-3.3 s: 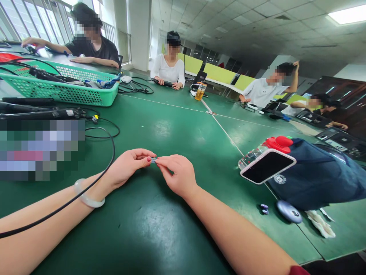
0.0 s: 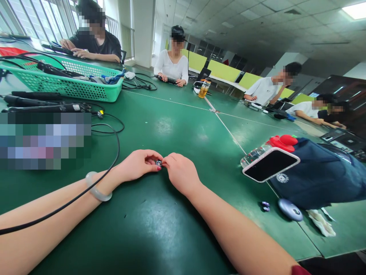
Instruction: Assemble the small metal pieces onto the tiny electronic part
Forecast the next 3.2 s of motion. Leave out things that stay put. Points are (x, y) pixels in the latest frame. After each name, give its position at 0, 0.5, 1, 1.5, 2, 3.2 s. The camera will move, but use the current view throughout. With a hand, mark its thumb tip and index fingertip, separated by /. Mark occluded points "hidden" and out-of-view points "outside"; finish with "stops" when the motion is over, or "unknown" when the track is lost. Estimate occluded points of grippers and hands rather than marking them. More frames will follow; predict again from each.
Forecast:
left hand: (161, 169)/(163, 163) (161, 163)/(162, 157) (162, 162)/(167, 156) (126, 142)/(133, 138) unknown
right hand: (164, 163)/(164, 165) (163, 163)/(164, 160) (155, 164)/(161, 163) (166, 157)/(168, 153) (173, 153)/(173, 148) (156, 176)/(160, 169)

